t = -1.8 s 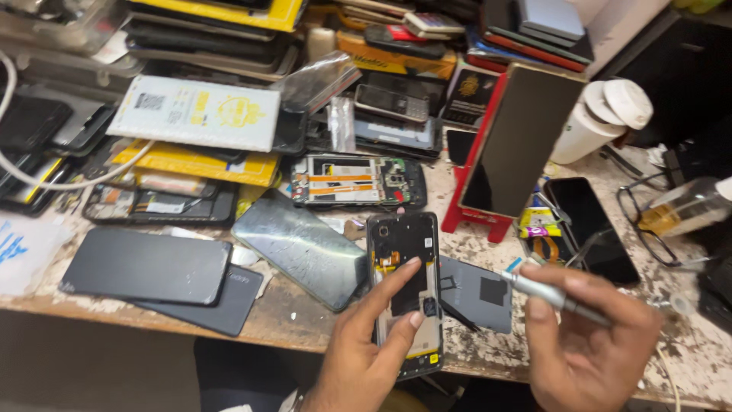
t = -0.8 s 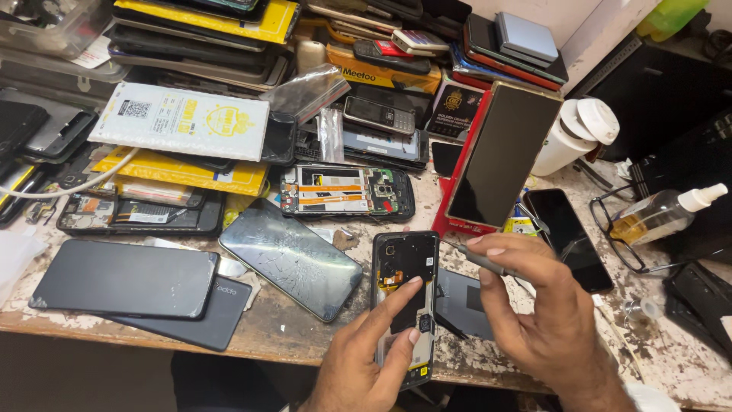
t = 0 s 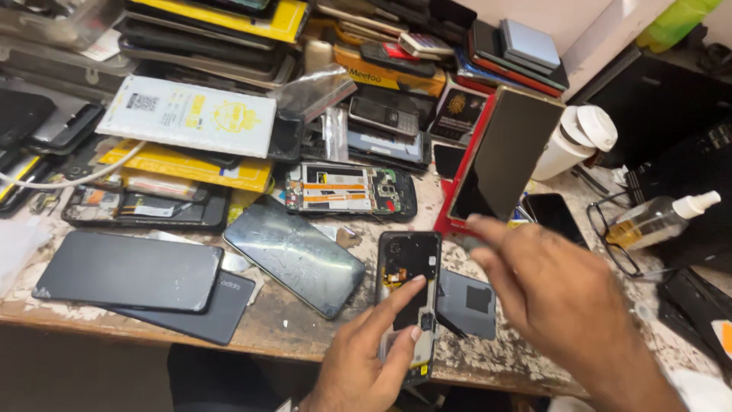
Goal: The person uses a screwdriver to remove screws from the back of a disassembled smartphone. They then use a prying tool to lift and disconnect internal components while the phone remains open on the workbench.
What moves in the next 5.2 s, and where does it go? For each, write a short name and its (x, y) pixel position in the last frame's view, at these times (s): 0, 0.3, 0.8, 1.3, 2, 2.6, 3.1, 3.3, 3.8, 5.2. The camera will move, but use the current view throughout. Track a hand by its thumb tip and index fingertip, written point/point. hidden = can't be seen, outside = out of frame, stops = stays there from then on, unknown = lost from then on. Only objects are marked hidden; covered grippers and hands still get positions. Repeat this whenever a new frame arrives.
open smartphone with exposed battery: (406, 306) (404, 305) (403, 305) (402, 304) (395, 302) (403, 315) (423, 334) (419, 334) (426, 345) (425, 356)
silver precision screwdriver: (471, 244) (471, 242) (470, 239) (467, 238) (463, 236) (507, 243) (479, 275) (476, 278) (494, 288) hidden
left hand: (411, 333)/(417, 279) (409, 332)/(416, 281) (409, 333)/(415, 281) (408, 332)/(413, 279) (404, 328)/(405, 277) (407, 342)/(412, 293) (425, 368)/(434, 327) (423, 364)/(422, 309) (392, 272)/(409, 284) (398, 295)/(407, 298)
right hand: (478, 266)/(473, 227) (471, 258)/(470, 217) (468, 257)/(466, 224) (464, 255)/(466, 222) (451, 241)/(460, 226) (470, 246)/(477, 221) (439, 277)/(441, 253) (441, 278)/(447, 247) (458, 288)/(466, 258) (482, 296)/(456, 306)

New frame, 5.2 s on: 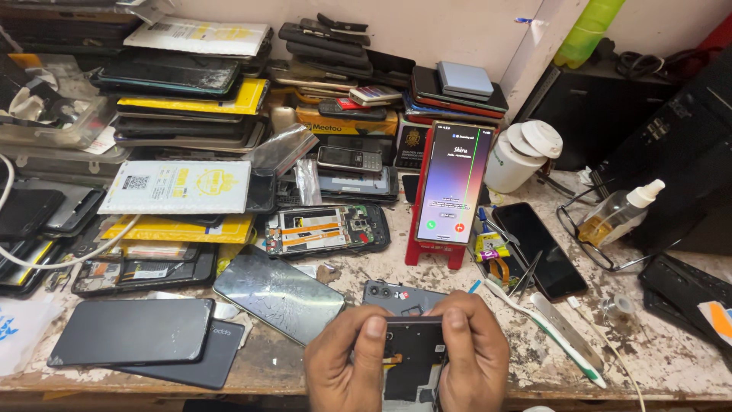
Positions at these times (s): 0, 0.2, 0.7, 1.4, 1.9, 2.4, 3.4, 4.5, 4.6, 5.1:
open smartphone with exposed battery: (409, 375) (410, 374) (408, 372) (409, 358) (408, 358) (379, 367) (361, 359) (370, 348) stops
silver precision screwdriver: hidden hidden (463, 313) (473, 281) (495, 291) (550, 299) hidden hidden hidden (506, 295)
left hand: (374, 319)/(386, 320) (374, 318)/(389, 320) (370, 307)/(388, 309) (409, 355)/(410, 327) (406, 356)/(410, 337) (377, 360)/(375, 326) (355, 358)/(318, 304) (365, 348)/(327, 290) (364, 349)/(327, 291) (371, 346)/(333, 284)
right hand: (456, 309)/(436, 322) (456, 308)/(439, 322) (449, 303)/(431, 317) (461, 269)/(442, 274) (467, 283)/(456, 269) (571, 246)/(542, 259) (459, 313)/(437, 293) (451, 322)/(427, 302) (455, 323)/(432, 304) (506, 249)/(494, 247)

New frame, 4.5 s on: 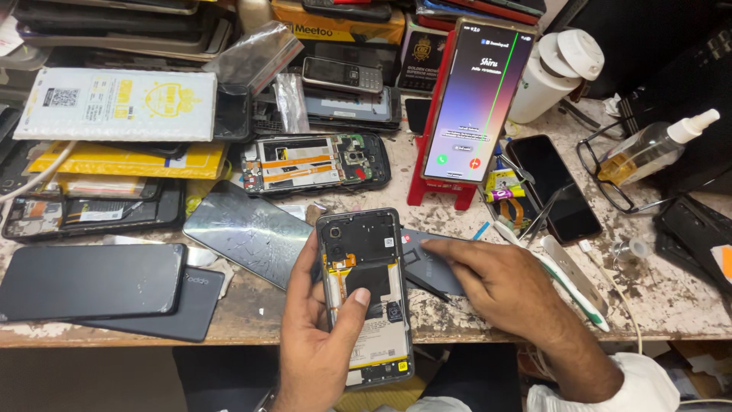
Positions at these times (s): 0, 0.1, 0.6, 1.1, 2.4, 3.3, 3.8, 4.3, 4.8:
open smartphone with exposed battery: (366, 295) (367, 294) (371, 296) (373, 294) (382, 288) stops
silver precision screwdriver: hidden hidden (515, 240) (473, 216) (470, 276) (463, 288) stops
left hand: (361, 296)/(318, 233) (361, 296)/(318, 234) (368, 294)/(325, 227) (369, 292)/(342, 229) (389, 284)/(392, 275) stops
right hand: (452, 266)/(427, 244) (456, 267)/(432, 247) (521, 190)/(506, 187) (457, 224)/(475, 197) (463, 282)/(503, 254) (456, 299)/(485, 281) (455, 305)/(482, 288) (454, 303)/(482, 290) (458, 301)/(486, 283)

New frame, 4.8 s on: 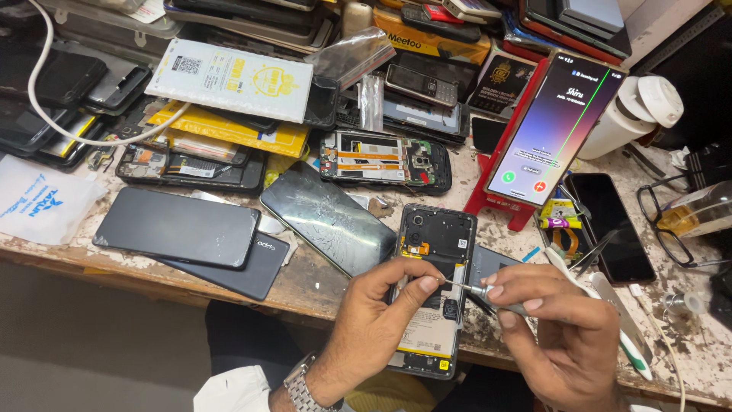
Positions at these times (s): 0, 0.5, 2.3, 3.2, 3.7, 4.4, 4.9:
open smartphone with exposed battery: (431, 291) (420, 294) (401, 284) (432, 284) stops
silver precision screwdriver: (508, 299) (543, 202) hidden (639, 302) (519, 272) (521, 276) (531, 282)
left hand: (432, 283)/(439, 280) (419, 288)/(425, 287) (401, 273)/(407, 271) (435, 267)/(443, 266) (440, 270)/(447, 268) (441, 270)/(448, 270) (443, 270)/(453, 251)
right hand: (504, 312)/(540, 298) (527, 224)/(507, 183) outside (708, 269)/(665, 253) (520, 275)/(554, 246) (518, 278)/(557, 257) (526, 283)/(576, 268)

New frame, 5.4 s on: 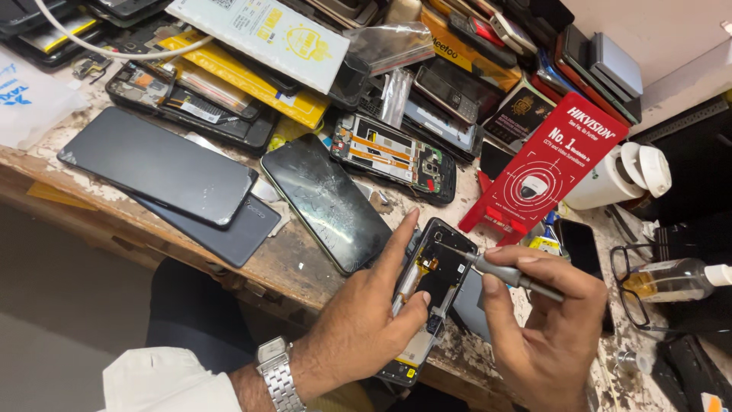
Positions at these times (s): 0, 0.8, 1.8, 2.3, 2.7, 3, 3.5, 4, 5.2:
silver precision screwdriver: (506, 274) (499, 273) (506, 305) (507, 305) (519, 287) (498, 271) (490, 268) (516, 281) (512, 290)
left hand: (421, 301)/(404, 205) (424, 305)/(411, 210) (433, 277)/(436, 275) (431, 279)/(435, 278) (425, 293)/(430, 217) (421, 300)/(410, 203) (425, 302)/(417, 208) (430, 276)/(443, 235) (431, 278)/(433, 277)
right hand: (486, 282)/(535, 262) (485, 286)/(521, 263) (499, 309)/(544, 301) (499, 309)/(544, 301) (508, 296)/(556, 286) (484, 282)/(526, 265) (477, 279)/(509, 263) (513, 288)/(554, 275) (510, 294)/(552, 284)

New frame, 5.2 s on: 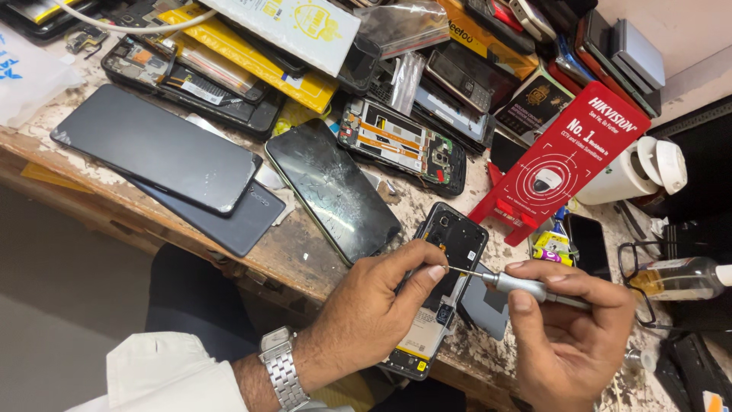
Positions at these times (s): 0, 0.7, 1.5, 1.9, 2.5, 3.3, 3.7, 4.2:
silver precision screwdriver: (522, 286) (520, 297) (503, 258) (502, 259) (493, 253) (485, 246) (477, 234) (484, 240)
left hand: (439, 272)/(441, 271) (439, 273)/(446, 259) (430, 296)/(422, 202) (432, 296)/(425, 201) (430, 292)/(420, 197) (430, 291)/(414, 195) (424, 289)/(407, 196) (429, 286)/(411, 191)
right hand: (519, 290)/(564, 282) (513, 302)/(559, 295) (495, 270)/(534, 256) (492, 272)/(524, 257) (486, 276)/(476, 229) (482, 247)/(493, 222) (480, 230)/(494, 205) (470, 268)/(477, 231)

